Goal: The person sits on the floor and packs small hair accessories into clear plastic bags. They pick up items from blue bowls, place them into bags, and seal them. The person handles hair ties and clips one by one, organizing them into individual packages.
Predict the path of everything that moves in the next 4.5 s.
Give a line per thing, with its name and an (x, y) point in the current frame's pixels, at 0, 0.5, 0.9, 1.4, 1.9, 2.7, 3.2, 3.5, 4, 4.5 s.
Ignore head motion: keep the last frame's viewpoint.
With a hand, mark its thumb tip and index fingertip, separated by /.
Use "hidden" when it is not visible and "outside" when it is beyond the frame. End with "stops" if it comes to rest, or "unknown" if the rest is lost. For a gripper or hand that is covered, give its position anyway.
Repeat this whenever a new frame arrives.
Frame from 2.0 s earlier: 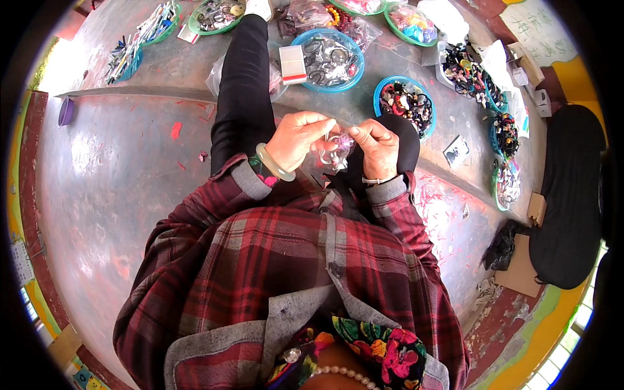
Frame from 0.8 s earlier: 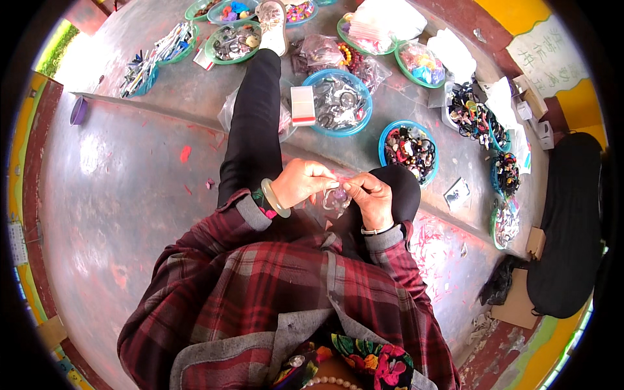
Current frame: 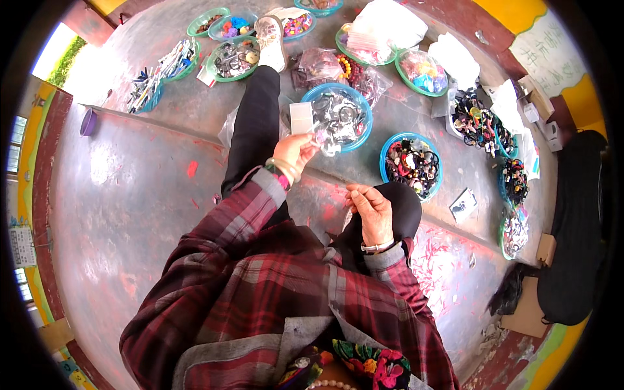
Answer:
stack of red-striped zip bags: (301, 118) (301, 118) (301, 118) (300, 122) (293, 115) (352, 187) (322, 195) (326, 192) stops
left hand: (307, 134)/(312, 135) (324, 152)/(328, 156) (298, 139)/(301, 141) (297, 134)/(298, 137) (296, 121)/(294, 123) (337, 197)/(344, 188) (326, 182)/(336, 180) (331, 183)/(335, 182) (326, 180)/(336, 176) (327, 184)/(331, 179)
right hand: (354, 194)/(349, 188) (350, 194)/(343, 194) (346, 194)/(339, 194) (336, 197)/(330, 200) (335, 198)/(329, 199) (378, 179)/(380, 170) (344, 174)/(342, 169) (351, 168)/(351, 173) (355, 165)/(349, 174) (347, 168)/(353, 176)

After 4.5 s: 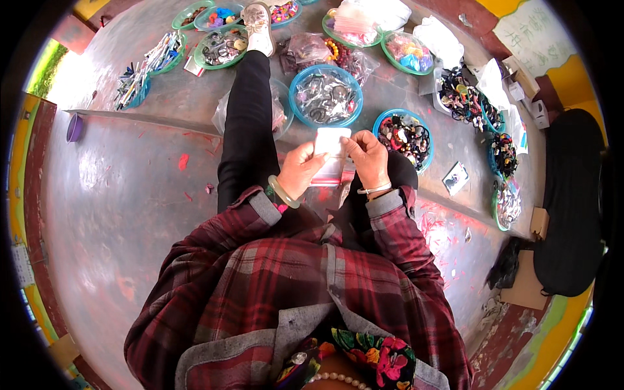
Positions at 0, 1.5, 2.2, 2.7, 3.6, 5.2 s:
stack of red-striped zip bags: (330, 156) (329, 166) (327, 166) (327, 169) (325, 175) (322, 173)
left hand: (326, 156)/(329, 151) (326, 159)/(332, 155) (328, 162)/(335, 153) (327, 164)/(335, 152) (329, 170)/(336, 162) (328, 168)/(334, 158)
right hand: (344, 139)/(350, 147) (341, 147)/(342, 130) (342, 149)/(341, 137) (340, 151)/(339, 138) (341, 157)/(343, 151) (338, 156)/(337, 150)

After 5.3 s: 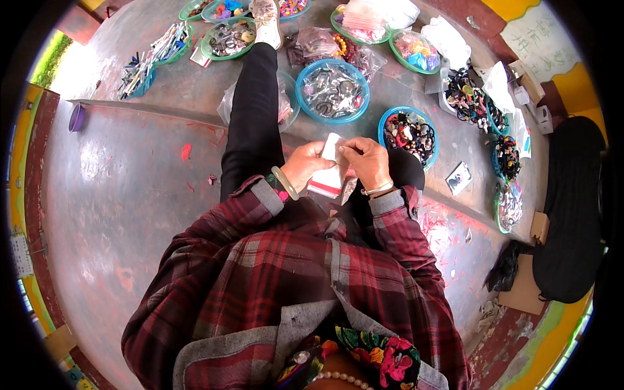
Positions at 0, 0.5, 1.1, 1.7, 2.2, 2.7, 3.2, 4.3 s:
stack of red-striped zip bags: (329, 166) (329, 164) (329, 161) (330, 162) (324, 163) (324, 167) (323, 150) (295, 93)
single clear zip bag with red stripe: hidden hidden hidden hidden (339, 169) (343, 163) (357, 145) (348, 142)
left hand: (335, 162)/(340, 152) (331, 160)/(338, 148) (326, 153)/(335, 144) (332, 166)/(342, 148) (327, 169)/(336, 149) (323, 172)/(335, 152) (318, 158)/(327, 141) (296, 99)/(288, 88)
right hand: (344, 151)/(344, 145) (348, 148)/(345, 140) (345, 163)/(339, 150) (348, 145)/(345, 143) (348, 144)/(346, 145) (351, 144)/(350, 145) (381, 133)/(378, 132) (372, 129)/(366, 131)

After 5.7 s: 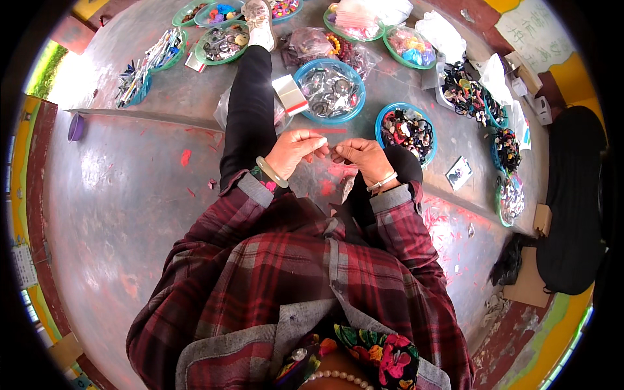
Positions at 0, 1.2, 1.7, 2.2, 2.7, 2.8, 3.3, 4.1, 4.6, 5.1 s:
single clear zip bag with red stripe: (329, 143) (322, 134) (329, 143) (334, 140) (335, 139) (335, 140) (329, 151) (329, 145) (338, 134) (343, 162)
left hand: (320, 140)/(324, 143) (329, 142)/(340, 142) (326, 144)/(330, 148) (327, 145)/(330, 147) (327, 144)/(333, 146) (327, 144)/(333, 145) (325, 144)/(324, 146) (326, 141)/(318, 145) (315, 133)/(330, 136) (334, 152)/(357, 153)
right hand: (340, 147)/(335, 151) (334, 152)/(340, 148) (339, 150)/(336, 148) (345, 147)/(344, 145) (342, 148)/(348, 149) (341, 148)/(348, 149) (336, 151)/(338, 146) (336, 156)/(334, 151) (347, 149)/(339, 150) (347, 169)/(327, 166)

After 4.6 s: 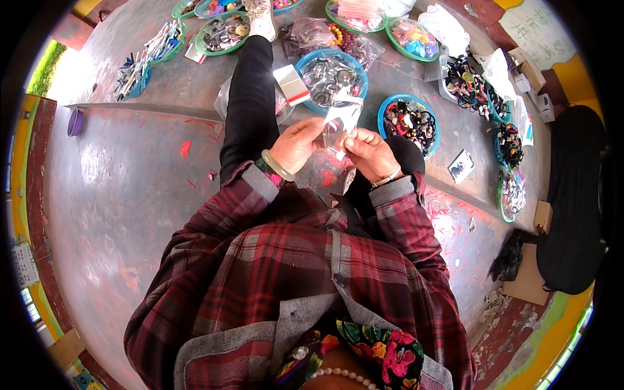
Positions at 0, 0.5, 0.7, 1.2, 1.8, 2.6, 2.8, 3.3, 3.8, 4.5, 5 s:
single clear zip bag with red stripe: (341, 124) (346, 152) (348, 155) (332, 117) (336, 139) (331, 147) (330, 149) (332, 149) (331, 152) stops
left hand: (318, 122)/(333, 125) (337, 141)/(360, 143) (339, 141)/(358, 144) (315, 119)/(314, 116) (324, 141)/(329, 132) (320, 135)/(325, 133) (320, 132)/(326, 135) (320, 131)/(324, 139) (317, 131)/(328, 133) (321, 134)/(332, 128) (318, 130)/(331, 130)
right hand: (350, 139)/(342, 140) (350, 159)/(330, 156) (350, 155)/(331, 153) (372, 127)/(370, 123) (342, 142)/(343, 130) (346, 140)/(335, 141) (348, 138)/(335, 144) (352, 134)/(336, 139) (349, 138)/(331, 144) stops

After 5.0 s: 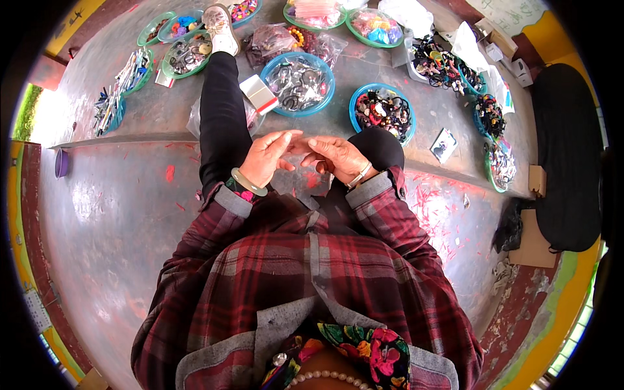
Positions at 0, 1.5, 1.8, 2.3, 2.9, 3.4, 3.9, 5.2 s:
single clear zip bag with red stripe: (299, 154) (284, 148) (288, 153) (292, 156) (292, 159) (301, 151) (304, 156) (298, 145)
black hair tie: hidden hidden (396, 107) (401, 102) (406, 99) (312, 119) (302, 137) (301, 153)
left hand: (286, 134)/(299, 133) (284, 144)/(286, 141) (285, 147)/(287, 145) (289, 150)/(289, 148) (289, 153)/(288, 151) (287, 147)/(289, 147) (288, 147)/(289, 147) (280, 134)/(292, 130)
right hand: (314, 140)/(299, 143) (405, 103)/(412, 101) (398, 104)/(404, 107) (407, 100)/(407, 101) (414, 103)/(413, 104) (327, 117)/(327, 113) (313, 136)/(312, 130) (310, 134)/(311, 126)

